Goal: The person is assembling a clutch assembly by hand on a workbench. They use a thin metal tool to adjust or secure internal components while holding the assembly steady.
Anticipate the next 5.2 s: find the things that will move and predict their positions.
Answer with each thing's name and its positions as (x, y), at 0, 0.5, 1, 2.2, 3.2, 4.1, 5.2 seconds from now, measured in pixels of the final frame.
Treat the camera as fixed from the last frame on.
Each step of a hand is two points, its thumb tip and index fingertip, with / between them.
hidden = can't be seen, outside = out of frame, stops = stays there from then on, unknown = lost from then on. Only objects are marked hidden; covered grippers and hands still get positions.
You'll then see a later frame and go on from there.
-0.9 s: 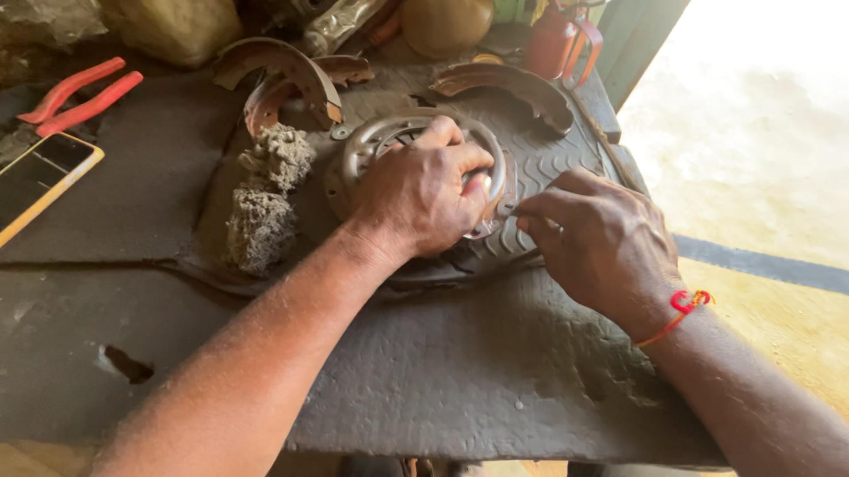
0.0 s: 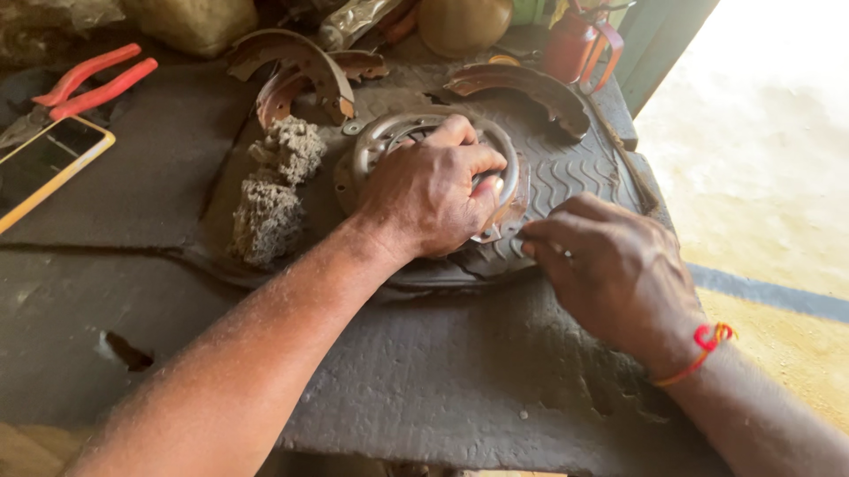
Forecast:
long thin metal blade: (736, 286) (745, 273) (724, 263) (728, 248) (735, 224) (732, 232) (726, 204)
left hand: (488, 184)/(498, 168) (491, 180)/(493, 161) (507, 246)/(498, 158) (434, 136)/(408, 102) (423, 154)/(417, 111) (426, 150)/(427, 93) (430, 152)/(427, 101)
right hand: (533, 237)/(530, 232) (539, 219)/(540, 214) (540, 225)/(534, 215) (537, 215)/(533, 209) (540, 209)/(538, 204) (549, 208)/(543, 202) (546, 194)/(540, 188)

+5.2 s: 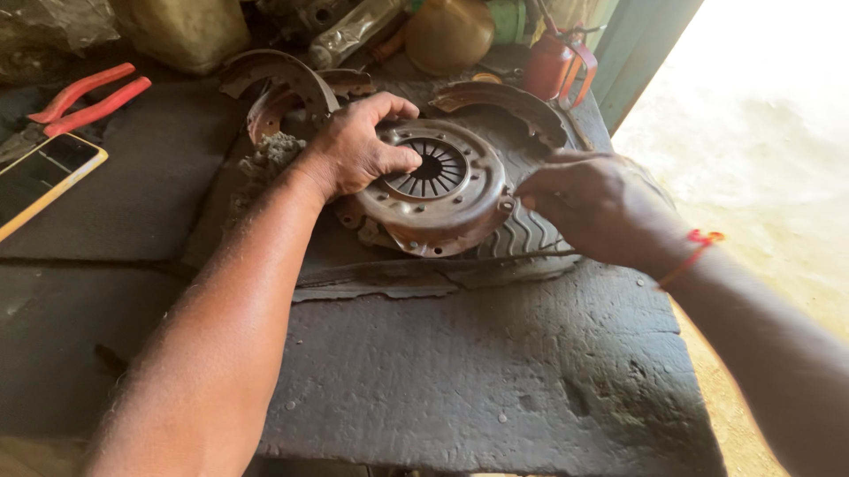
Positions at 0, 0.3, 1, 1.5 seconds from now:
long thin metal blade: (696, 209) (514, 191) (688, 213) (687, 203)

